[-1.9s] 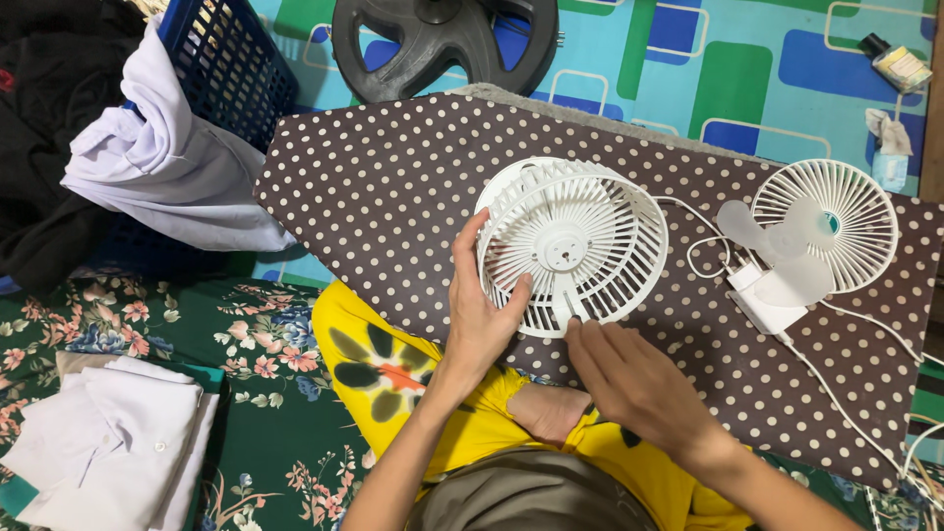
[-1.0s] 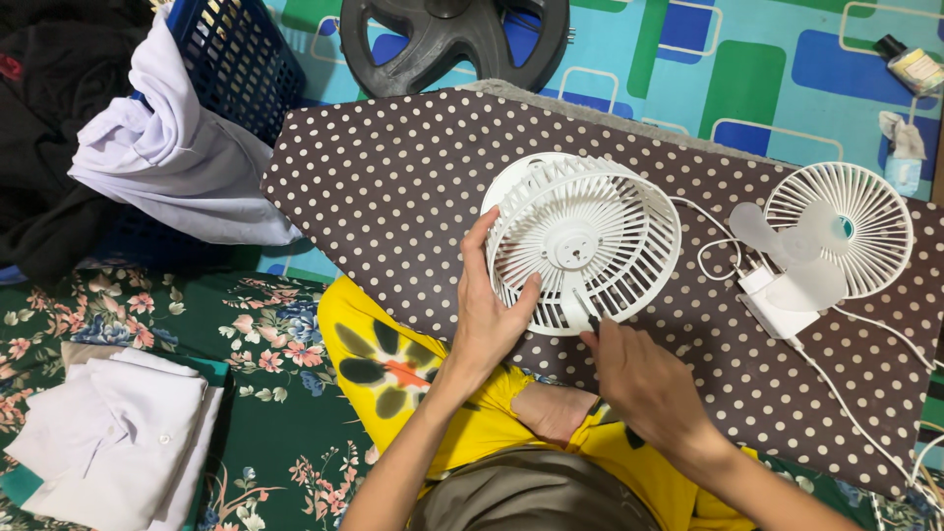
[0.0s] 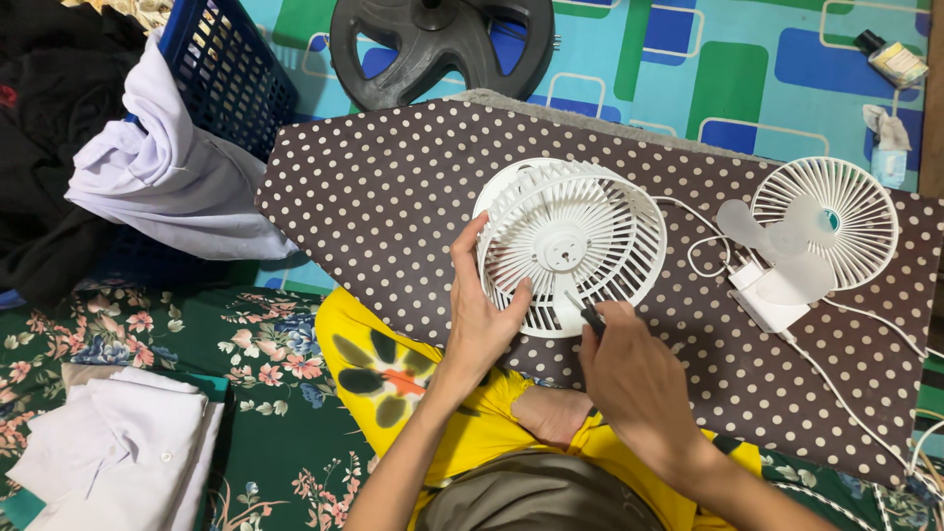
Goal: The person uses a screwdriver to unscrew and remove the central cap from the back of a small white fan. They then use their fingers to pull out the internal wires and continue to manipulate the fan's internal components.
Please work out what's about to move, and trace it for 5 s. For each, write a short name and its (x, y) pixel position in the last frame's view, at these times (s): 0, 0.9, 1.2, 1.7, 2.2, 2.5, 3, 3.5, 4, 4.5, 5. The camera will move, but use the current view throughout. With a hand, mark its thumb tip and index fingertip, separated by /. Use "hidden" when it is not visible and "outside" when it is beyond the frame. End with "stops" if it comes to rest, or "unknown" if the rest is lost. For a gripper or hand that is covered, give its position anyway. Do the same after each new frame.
right hand: (588, 331)/(605, 315) (582, 345)/(592, 323) (572, 323)/(605, 337) (605, 345)/(594, 309) (581, 330)/(599, 314) (611, 353)/(592, 306) (584, 330)/(610, 343) (611, 338)/(603, 321) (598, 334)/(611, 314) (612, 336)/(603, 315) (619, 352)/(609, 322)

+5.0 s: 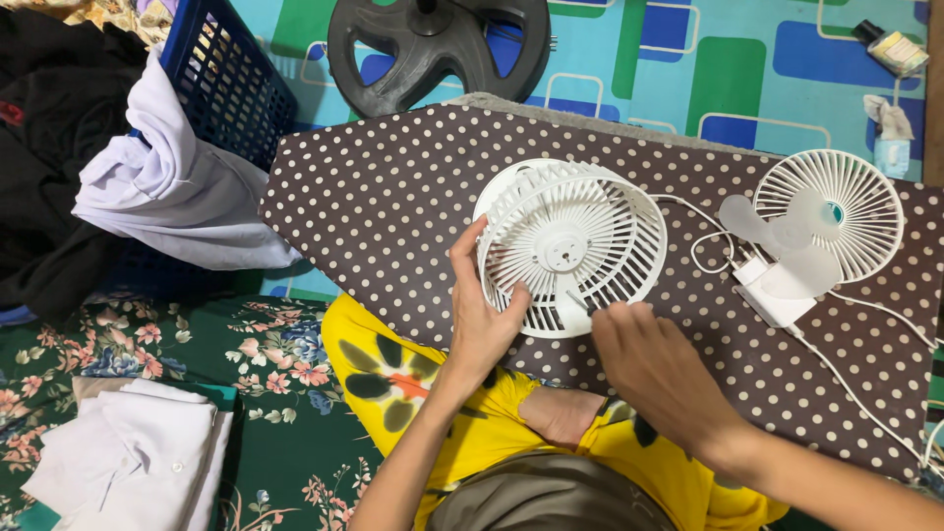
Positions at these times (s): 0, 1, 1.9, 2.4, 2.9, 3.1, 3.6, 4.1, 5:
left hand: (521, 282)/(479, 219) (521, 280)/(482, 216) (521, 281)/(488, 224) (499, 257)/(480, 215) (502, 255)/(479, 212) (503, 255)/(480, 214) (505, 255)/(482, 211) (508, 262)/(481, 213) (504, 271)/(477, 220)
right hand: (621, 350)/(611, 320) (628, 338)/(616, 316) (596, 307)/(617, 318) (621, 357)/(605, 320) (621, 350)/(607, 316) (623, 355)/(608, 315) (608, 355)/(592, 328) (592, 327)/(609, 330) (616, 342)/(605, 325)

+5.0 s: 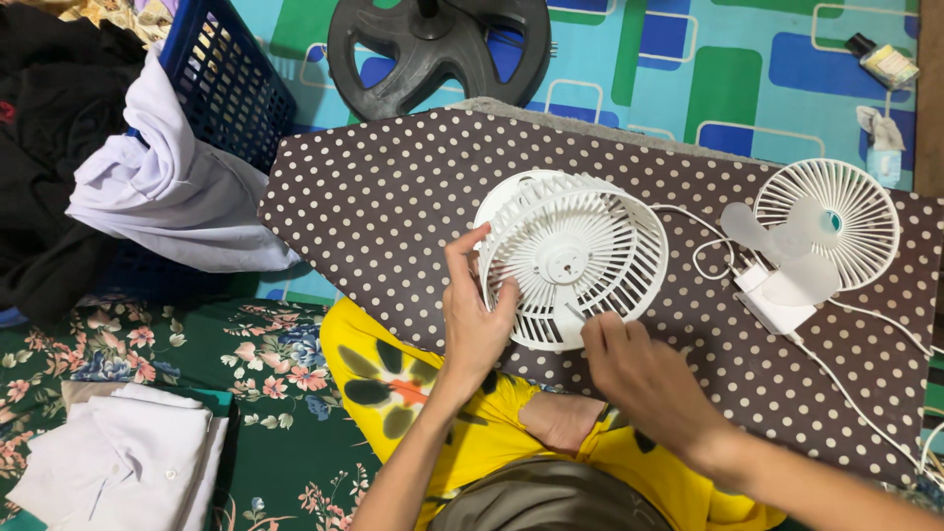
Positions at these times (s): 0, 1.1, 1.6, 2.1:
black-handled screwdriver: (583, 319) (577, 317) (589, 320) (717, 325)
right hand: (617, 350)/(606, 333) (606, 366)/(588, 320) (588, 327)/(596, 324) (717, 332)/(726, 313)

